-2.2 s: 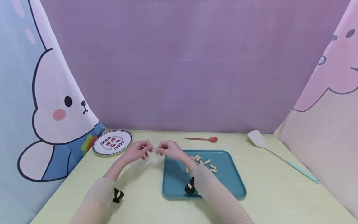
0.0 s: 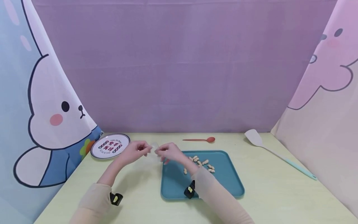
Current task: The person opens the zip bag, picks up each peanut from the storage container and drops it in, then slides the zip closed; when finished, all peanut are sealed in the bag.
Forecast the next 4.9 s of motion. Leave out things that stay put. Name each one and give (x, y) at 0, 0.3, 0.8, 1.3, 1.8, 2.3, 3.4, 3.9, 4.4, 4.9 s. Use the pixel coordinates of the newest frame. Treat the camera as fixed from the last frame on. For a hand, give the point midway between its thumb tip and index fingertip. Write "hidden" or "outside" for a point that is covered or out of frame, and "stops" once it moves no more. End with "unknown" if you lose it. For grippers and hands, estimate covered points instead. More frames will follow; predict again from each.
left hand: (148, 151) (153, 149) (155, 151) (152, 152) (152, 154) stops
right hand: (154, 153) (155, 152) (155, 152) (157, 153) (156, 156) (156, 156) (158, 153) (176, 148) (200, 150) (205, 158)

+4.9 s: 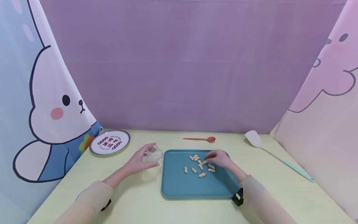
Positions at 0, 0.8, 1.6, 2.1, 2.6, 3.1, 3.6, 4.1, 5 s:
peanut in shell: (205, 162) (207, 155) (168, 145) (156, 150) hidden hidden hidden hidden hidden
right hand: (205, 158) (207, 155) (170, 144) (157, 149) (163, 146) (188, 147) (210, 156) (214, 162) (213, 165)

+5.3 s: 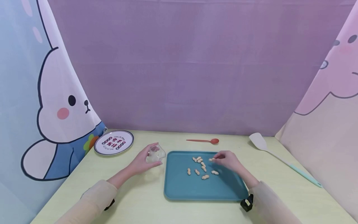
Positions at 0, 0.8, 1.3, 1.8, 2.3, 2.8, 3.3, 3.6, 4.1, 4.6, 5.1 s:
peanut in shell: (212, 160) (172, 147) (159, 148) hidden hidden hidden hidden hidden hidden hidden hidden
peanut in shell: (215, 172) (215, 172) (215, 172) (215, 172) (215, 172) (215, 172) (215, 172) (214, 172) (214, 168) (196, 152) (169, 150)
right hand: (212, 160) (173, 146) (160, 150) (164, 149) (193, 151) (212, 164) (214, 172) (214, 173) (214, 168) (196, 153) (170, 149)

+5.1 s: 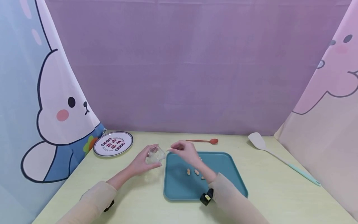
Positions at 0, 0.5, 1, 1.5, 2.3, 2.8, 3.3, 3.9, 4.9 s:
peanut in shell: (169, 150) (158, 152) hidden hidden hidden hidden hidden hidden hidden
peanut in shell: (203, 178) (203, 178) (203, 178) (203, 178) (203, 178) (205, 177) (205, 174) (193, 162) (159, 153)
right hand: (169, 149) (159, 151) (160, 151) (178, 151) (201, 171) (204, 177) (206, 174) (193, 162) (160, 154)

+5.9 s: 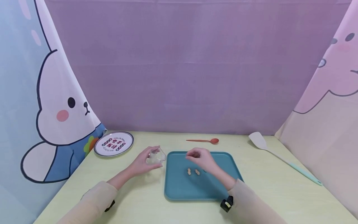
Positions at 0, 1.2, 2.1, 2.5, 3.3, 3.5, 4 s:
peanut in shell: (197, 172) (197, 172) (197, 172) (197, 169) (181, 155) (173, 152) (159, 152)
right hand: (184, 157) (194, 174) (196, 174) (196, 169) (180, 155) (173, 153) (160, 152)

